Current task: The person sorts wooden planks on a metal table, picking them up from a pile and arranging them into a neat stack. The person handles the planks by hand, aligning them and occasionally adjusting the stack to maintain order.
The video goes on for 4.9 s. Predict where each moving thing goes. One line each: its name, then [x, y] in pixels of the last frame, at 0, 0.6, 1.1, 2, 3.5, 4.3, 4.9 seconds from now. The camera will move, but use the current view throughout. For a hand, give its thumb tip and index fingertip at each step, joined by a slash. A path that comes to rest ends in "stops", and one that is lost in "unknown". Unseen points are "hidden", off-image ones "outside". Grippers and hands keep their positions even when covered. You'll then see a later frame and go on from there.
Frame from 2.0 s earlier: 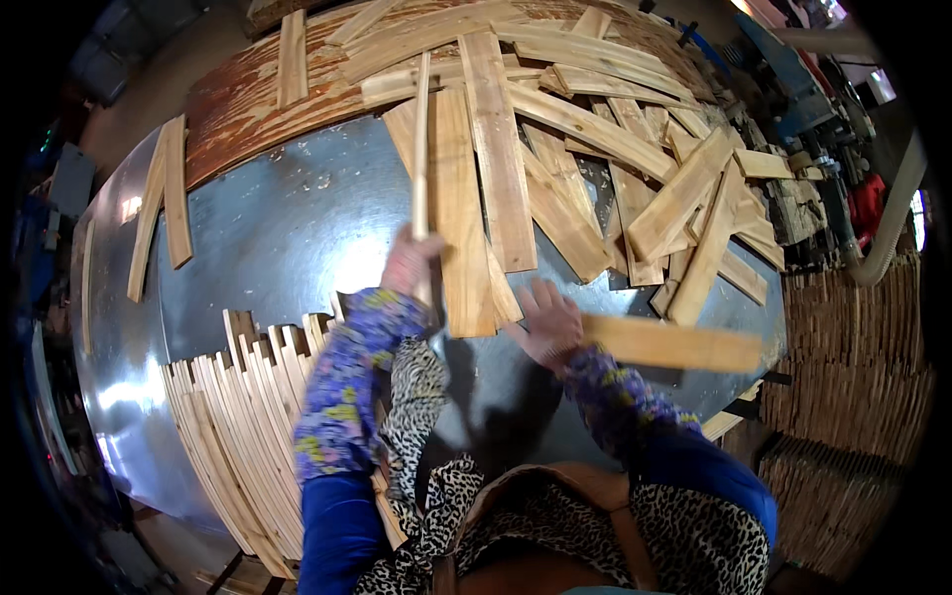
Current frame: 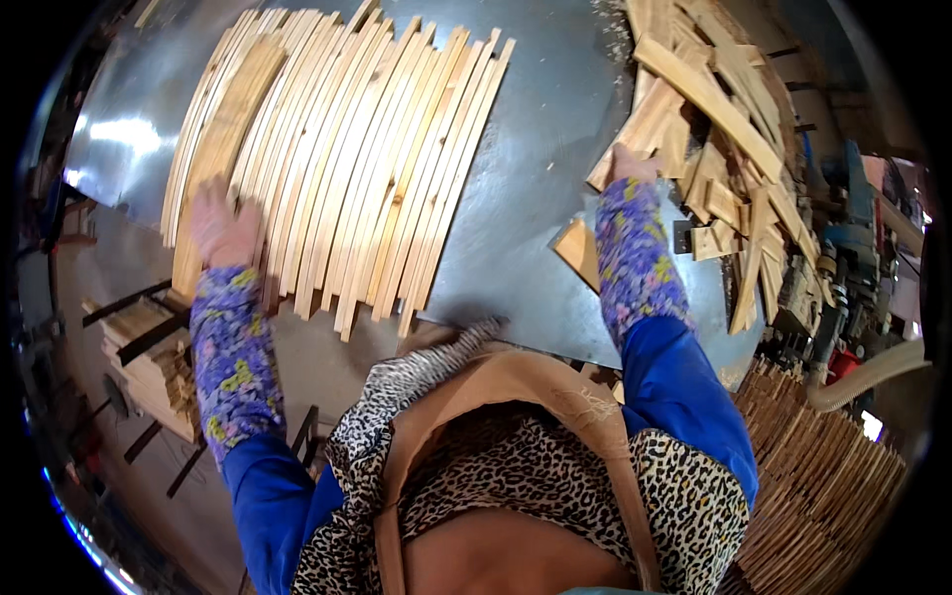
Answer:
smooth orange-tan plank: [585, 259] [585, 259] [585, 259] [618, 224] outside stops
long pale plank: [714, 101] [714, 101] [574, 176] [507, 161] [481, 147] hidden hidden
knotty yellow plank: [637, 131] [481, 148] [481, 148] [481, 148] [481, 148] hidden hidden
pale pinkish plank: [653, 62] [653, 62] [653, 62] hidden [652, 40] [591, 148] [568, 103]
broad knotty plank: hidden hidden hidden hidden [728, 194] [728, 194] [642, 197]
long streaked plank: hidden hidden hidden hidden [736, 133] [736, 133] [685, 120]
left hand: [252, 198]/[219, 174] [466, 262]/[450, 217] [453, 256]/[446, 215] [483, 233]/[468, 211] outside [502, 235]/[499, 213] [574, 137]/[591, 97]
right hand: [616, 146]/[647, 157] [512, 215]/[505, 201] [572, 168]/[564, 166] [642, 189]/[604, 192] [579, 98]/[610, 78] [638, 232]/[631, 232] [628, 188]/[625, 181]

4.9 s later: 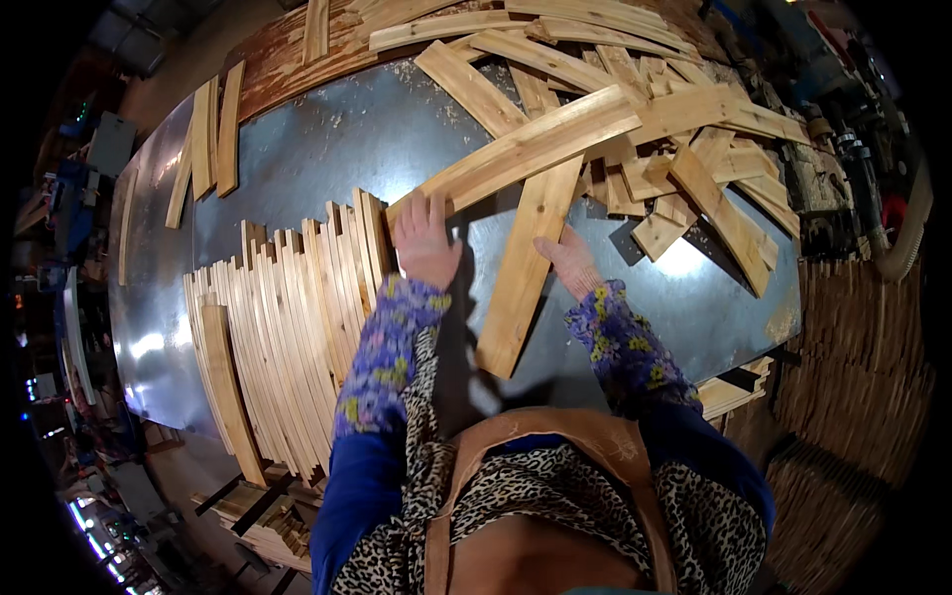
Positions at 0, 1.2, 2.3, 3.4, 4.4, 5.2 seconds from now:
broad knotty plank: [528, 260] [379, 275] [379, 275] hidden hidden hidden
long streaked plank: [513, 155] [422, 163] [628, 105] hidden hidden hidden
light tan plank: [669, 115] [495, 165] [400, 265] [403, 258] hidden hidden
pair of pale planks: hidden hidden [479, 112] [434, 231] [435, 239] [434, 299]
overlapping tan planks: hidden hidden [546, 65] [493, 116] [461, 161] [445, 276]
large stack of edge-on planks: [297, 350] [297, 350] [297, 350] [297, 350] [297, 350] [326, 389]
left hand: [451, 235]/[435, 195] [446, 274]/[439, 269] [453, 391]/[430, 356] [436, 273]/[468, 255] [446, 279]/[460, 273] [468, 381]/[437, 349]
right hand: [536, 238]/[536, 227] [484, 194]/[484, 194] [556, 152]/[551, 158] [513, 170]/[534, 122] [455, 183]/[488, 162] [460, 348]/[462, 298]

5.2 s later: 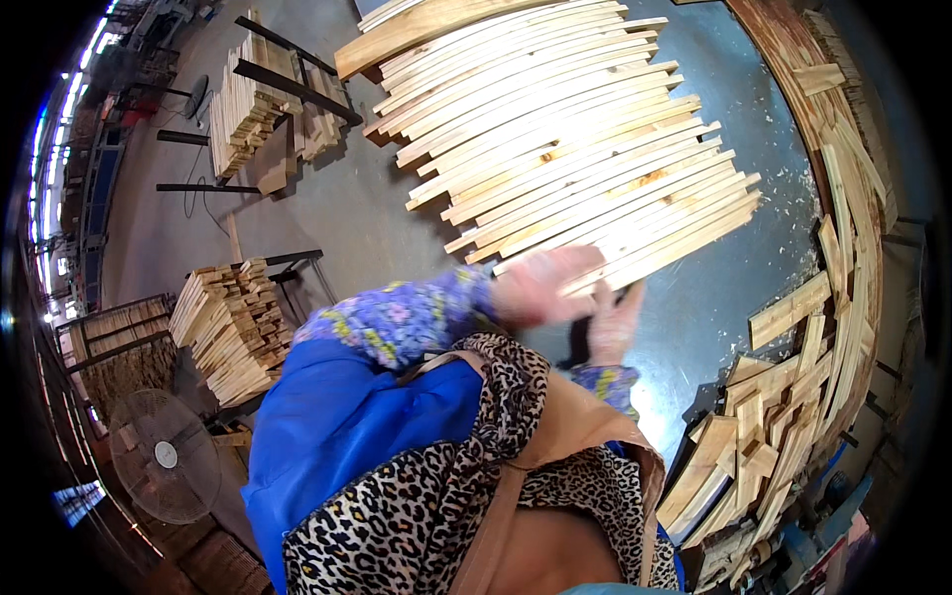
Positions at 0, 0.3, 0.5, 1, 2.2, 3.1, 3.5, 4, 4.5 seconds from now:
wide tan wooden plank: [424, 22] [424, 22] [424, 22] [424, 22] [424, 22] [424, 22] [581, 64] outside [602, 11]
large stack of edge-on planks: [558, 149] [549, 157] [556, 176] [616, 207] [709, 167] [644, 245] [656, 212] [627, 111] [589, 16]
left hand: [587, 308]/[604, 263] [399, 110]/[379, 101] [385, 123]/[385, 127] [523, 87]/[537, 103] outside [581, 155]/[578, 135] [541, 84]/[546, 44] [533, 3]/outside [560, 22]/outside
right hand: [598, 282]/[640, 272] [587, 286]/[632, 279] [614, 291]/[647, 288] [721, 279]/[723, 277] [810, 330]/[800, 284] [633, 352]/[631, 339] [656, 320]/[655, 316] [661, 201]/[659, 206] [603, 92]/[642, 133]

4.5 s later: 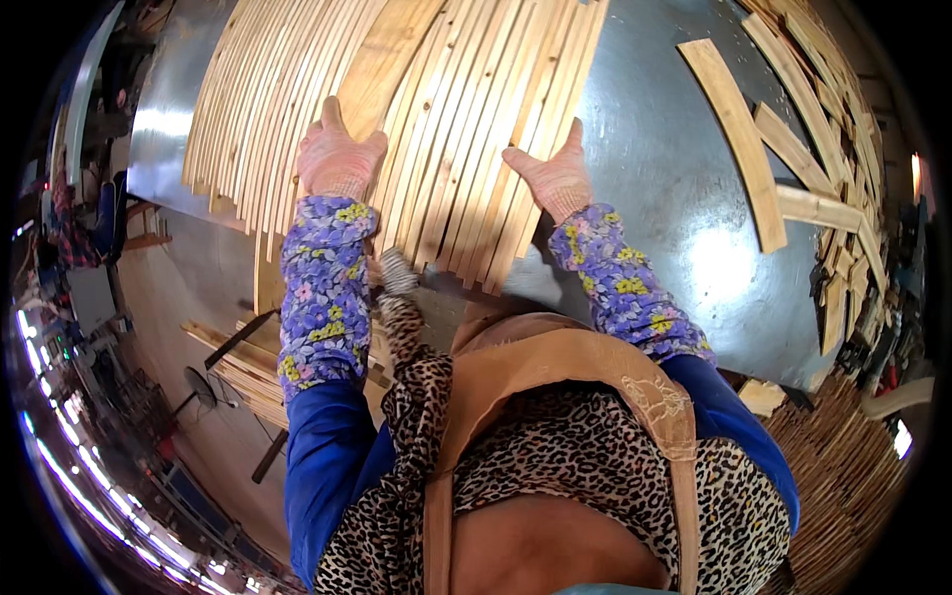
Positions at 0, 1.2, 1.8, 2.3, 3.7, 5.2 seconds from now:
wide tan wooden plank: [384, 62] [347, 90] stops
large stack of edge-on planks: [402, 126] [361, 112] stops
small bunch of planks: [547, 134] [610, 156] [572, 150] [585, 147] [568, 145] [622, 158]
reddish tan plank: hidden [530, 121] [543, 139] [525, 147] [546, 140] [590, 137]
left hand: [378, 138]/[332, 106] [525, 238]/[503, 190] [538, 239]/[544, 200] [505, 220]/[524, 209] [548, 214]/[516, 177] [596, 224]/[575, 169]
right hand: [509, 153]/[576, 127] [650, 158]/[592, 148] [606, 147]/[557, 136] [622, 152]/[581, 137] [556, 148]/[591, 122] [648, 170]/[632, 132]

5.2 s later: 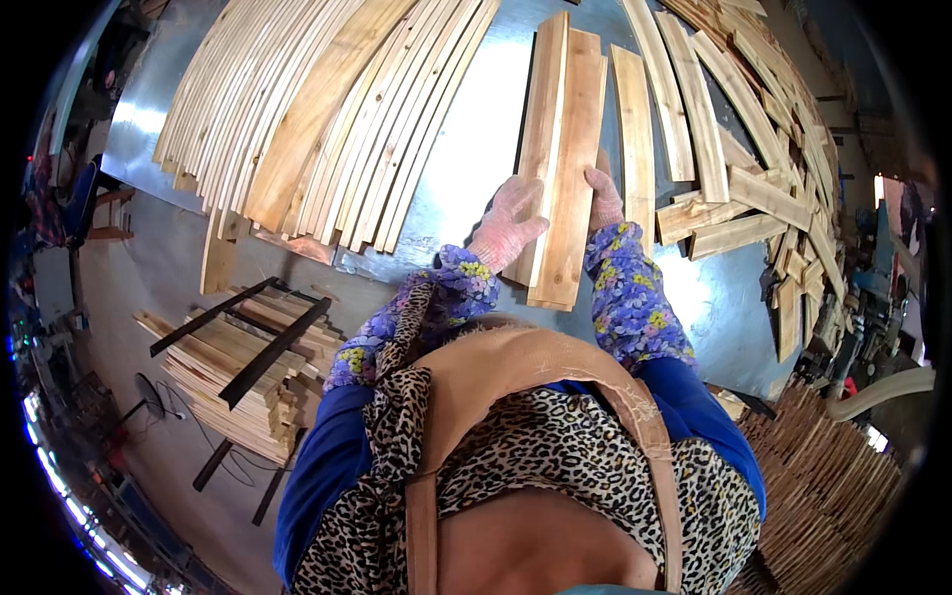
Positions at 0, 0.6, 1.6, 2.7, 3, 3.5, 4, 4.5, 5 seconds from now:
small bunch of planks: [565, 167] [500, 141] [645, 118] hidden hidden hidden hidden hidden hidden
reddish tan plank: [535, 149] [427, 73] [474, 121] hidden hidden hidden hidden hidden hidden
pale wooden plank: hidden hidden hidden [710, 431] [717, 398] [711, 390] [716, 401] [687, 421] hidden
left hand: [542, 228]/[522, 181] [382, 195]/[368, 161] [465, 236]/[450, 211] [577, 144]/[565, 122] [637, 158]/[610, 147] [637, 165]/[606, 164] [639, 171]/[613, 170] [656, 177]/[635, 174] [660, 183]/[640, 177]
right hand: [588, 172]/[575, 147] [477, 165]/[529, 136] [644, 212]/[685, 190] [687, 429]/[680, 431] [697, 390]/[698, 390] [691, 392]/[687, 393] [708, 405]/[698, 403] [676, 410]/[665, 420] [653, 382]/[649, 375]

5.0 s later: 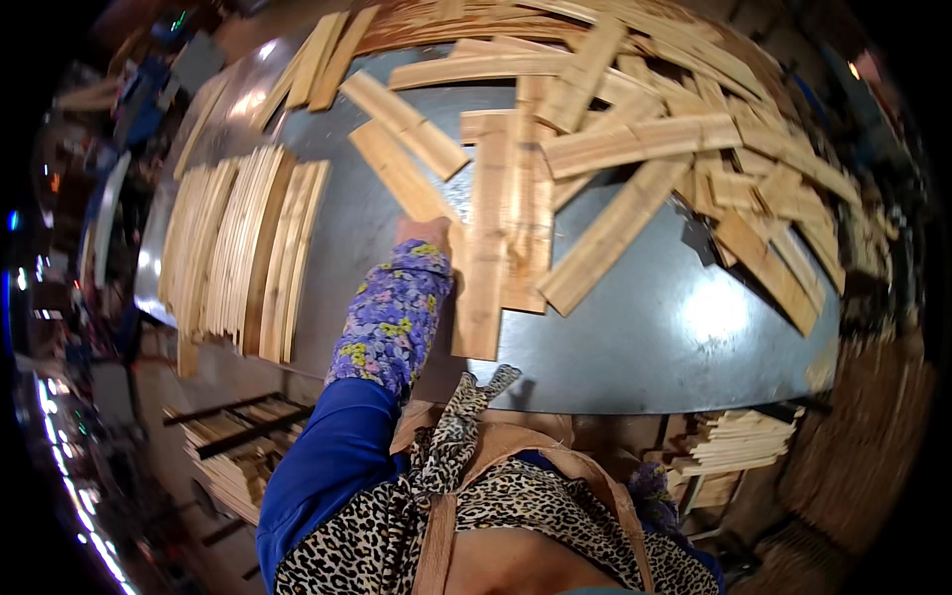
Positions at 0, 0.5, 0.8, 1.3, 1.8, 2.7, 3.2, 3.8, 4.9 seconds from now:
brown knotty plank: [482, 238] [296, 254] [293, 260] [277, 245] [277, 245] hidden hidden hidden hidden
golden wooden plank: [405, 178] [398, 176] [374, 229] [295, 252] [305, 273] [305, 273] [305, 273] [305, 273] hidden
light knotty plank: [405, 123] [405, 123] [405, 123] [406, 129] [371, 208] [375, 196] [349, 221] [402, 175] [668, 457]
wood-grained tan plank: [640, 143] [640, 143] [640, 143] [640, 143] [640, 143] [612, 200] [499, 217] [476, 179] [655, 440]
left hand: [446, 230]/[438, 235] [329, 298]/[325, 279] [300, 304]/[305, 288] [307, 301]/[296, 271] [365, 252]/[361, 254] [366, 285]/[352, 267] [347, 321]/[325, 289] [387, 295]/[371, 255] [280, 202]/[269, 214]
right hand: [607, 446]/[608, 440] [417, 236]/[445, 205] [359, 248]/[391, 229] [405, 185]/[420, 154] [512, 125]/[508, 88] [555, 202]/[540, 156] [420, 137]/[431, 162] [389, 259]/[393, 249] [625, 449]/[627, 458]

